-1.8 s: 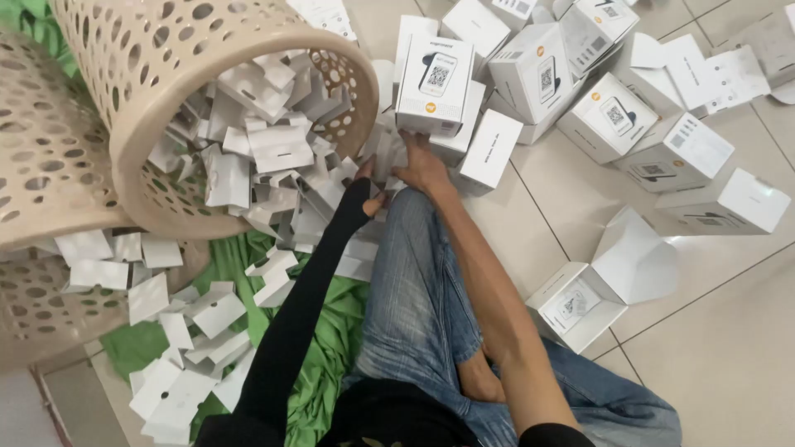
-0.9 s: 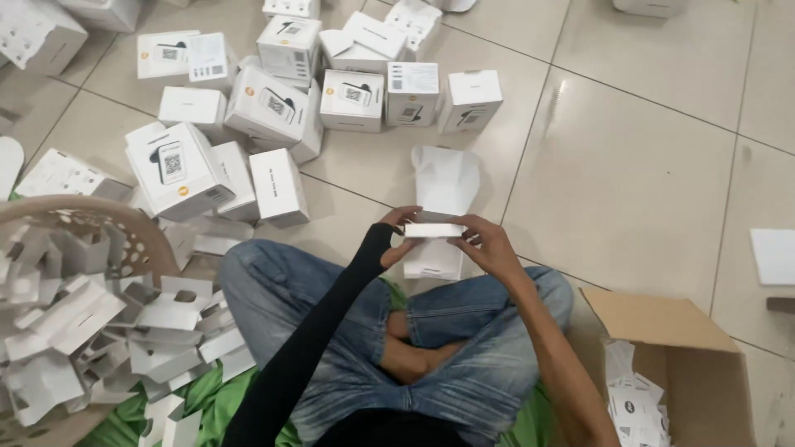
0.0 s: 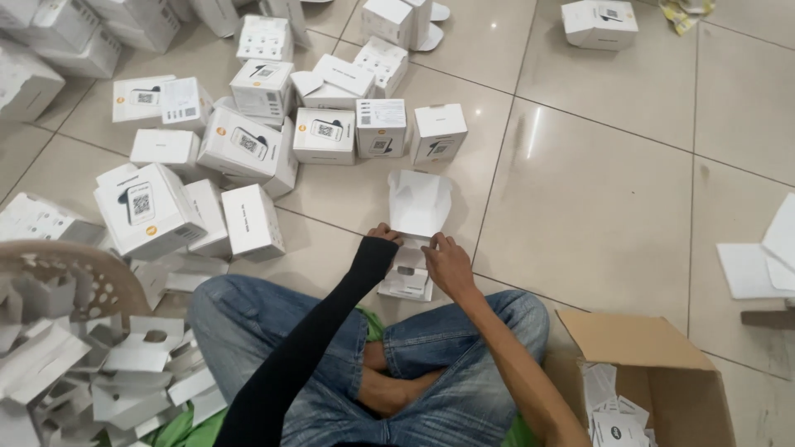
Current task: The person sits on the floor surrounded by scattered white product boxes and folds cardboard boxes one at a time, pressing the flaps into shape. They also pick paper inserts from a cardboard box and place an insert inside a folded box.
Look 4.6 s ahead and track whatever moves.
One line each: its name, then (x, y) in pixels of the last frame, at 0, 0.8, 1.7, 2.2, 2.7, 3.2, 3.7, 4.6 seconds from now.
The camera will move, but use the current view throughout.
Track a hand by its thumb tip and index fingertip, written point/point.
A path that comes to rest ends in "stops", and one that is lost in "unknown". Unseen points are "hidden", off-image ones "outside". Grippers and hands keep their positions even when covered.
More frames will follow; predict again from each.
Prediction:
folded white cardboard tray insert: (409, 258) (426, 273) (426, 273) (426, 273) hidden hidden hidden hidden
white cardboard cover insert with hole: hidden outside outside (407, 361) (431, 267) (422, 267) (429, 263) (431, 278)
left hand: (393, 251)/(400, 242) outside outside (387, 358)/(381, 308) (402, 274)/(404, 230) (394, 271)/(398, 227) (412, 237)/(402, 210) (397, 279)/(401, 245)
right hand: (427, 256)/(422, 249) outside (259, 421)/(242, 397) (440, 346)/(449, 310) (447, 282)/(450, 241) (438, 281)/(443, 239) (442, 249)/(461, 220) (442, 285)/(446, 244)

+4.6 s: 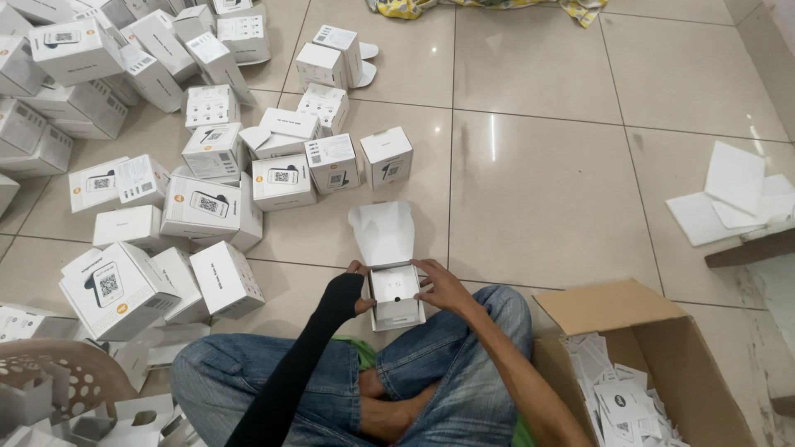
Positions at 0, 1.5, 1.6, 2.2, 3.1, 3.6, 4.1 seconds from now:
white product box with hinged lid: (396, 299) (395, 283) (396, 284) (405, 289) (390, 291) (380, 289) (379, 285)
left hand: (373, 308)/(368, 274) (377, 272)/(372, 248) (379, 276)/(375, 250) (389, 284)/(384, 258) (367, 285)/(366, 272) (367, 306)/(347, 282) (373, 311)/(359, 288)
right hand: (416, 301)/(410, 260) (415, 272)/(408, 248) (416, 274)/(410, 250) (428, 281)/(414, 257) (417, 270)/(416, 265) (402, 310)/(405, 287) (394, 316)/(406, 285)

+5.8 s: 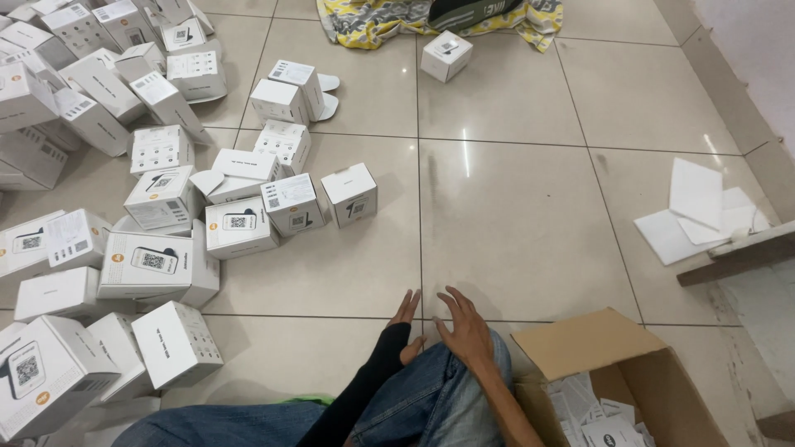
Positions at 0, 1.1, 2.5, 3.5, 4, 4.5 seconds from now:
white product box with hinged lid: (349, 194) (371, 244) (348, 327) (336, 351) stops
left hand: (424, 339)/(416, 289) (361, 276)/(355, 264) (333, 339)/(300, 313) (548, 380)/(565, 347) (585, 404)/(566, 414) (632, 430)/(633, 426)
right hand: (436, 321)/(441, 294) (386, 283)/(407, 265) (376, 344)/(378, 318) (620, 439)/(635, 418) outside/(627, 440) outside

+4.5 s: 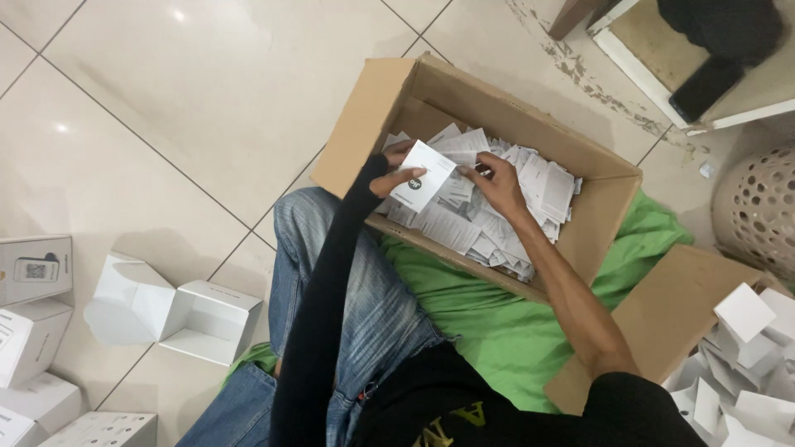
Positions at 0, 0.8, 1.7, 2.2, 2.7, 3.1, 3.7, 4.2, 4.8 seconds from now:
white paper leaflets: (422, 176) (390, 227) (244, 298) (242, 320) (242, 320) (242, 320) (242, 320) hidden hidden
folded white cardboard tray insert: hidden hidden hidden hidden outside outside (231, 379) (184, 332) (189, 325)
left hand: (420, 172)/(424, 164) (368, 228)/(367, 213) (231, 291)/(208, 285) (182, 436)/(142, 441) outside outside (206, 391)/(194, 378) (158, 347)/(140, 345) (169, 336)/(159, 333)
right hand: (461, 176)/(460, 163) (479, 151)/(477, 140) (235, 316)/(205, 301) (146, 407)/(128, 407) outside outside (212, 376)/(175, 375) (172, 315)/(154, 306) (173, 317)/(163, 315)

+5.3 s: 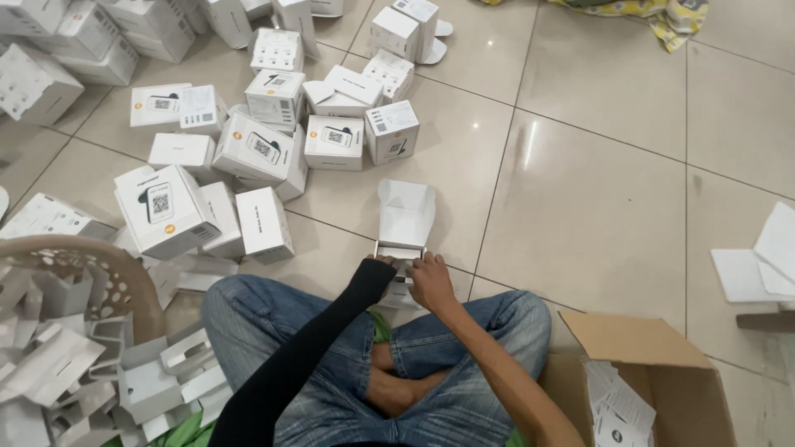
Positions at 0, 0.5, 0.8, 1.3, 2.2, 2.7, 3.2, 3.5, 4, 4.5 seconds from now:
folded white cardboard tray insert: (399, 267) (394, 287) stops
white cardboard cover insert with hole: hidden hidden hidden hidden outside outside outside outside outside (336, 369)
left hand: (387, 283)/(394, 273) (321, 338)/(320, 314) outside outside outside outside outside outside outside (313, 404)/(297, 342)
right hand: (411, 290)/(408, 275) (345, 298)/(348, 259) outside/(137, 435) outside outside outside outside outside outside/(169, 426) (356, 401)/(338, 332)

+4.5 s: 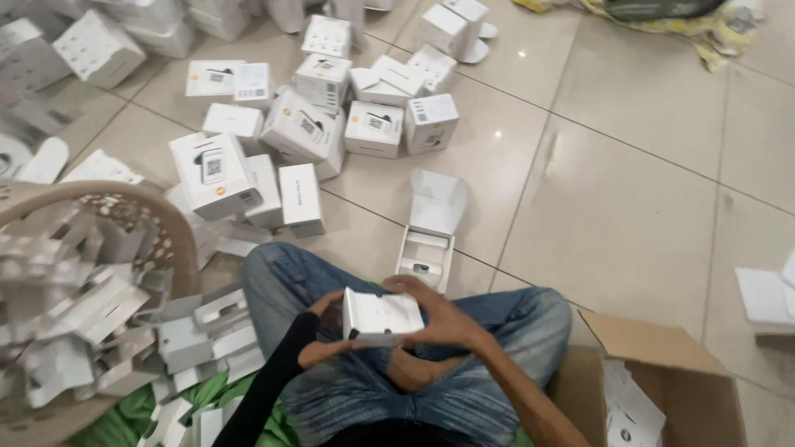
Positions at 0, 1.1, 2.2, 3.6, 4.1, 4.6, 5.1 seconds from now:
white product box with hinged lid: (425, 260) (425, 260) (425, 260) (425, 260) (448, 258) (451, 258) (446, 267)
white cardboard cover insert with hole: (381, 315) (437, 235) (441, 241) (448, 252) (450, 259) (450, 259) hidden
left hand: (356, 344)/(346, 290) (413, 246)/(421, 209) (421, 249)/(428, 212) (435, 259)/(427, 218) (449, 223)/(441, 199) (435, 247)/(440, 211) (430, 258)/(427, 239)
right hand: (399, 343)/(388, 281) (455, 253)/(465, 216) (453, 261)/(463, 223) (466, 265)/(479, 232) (478, 230)/(494, 214) (475, 252)/(482, 228) (486, 269)/(488, 255)

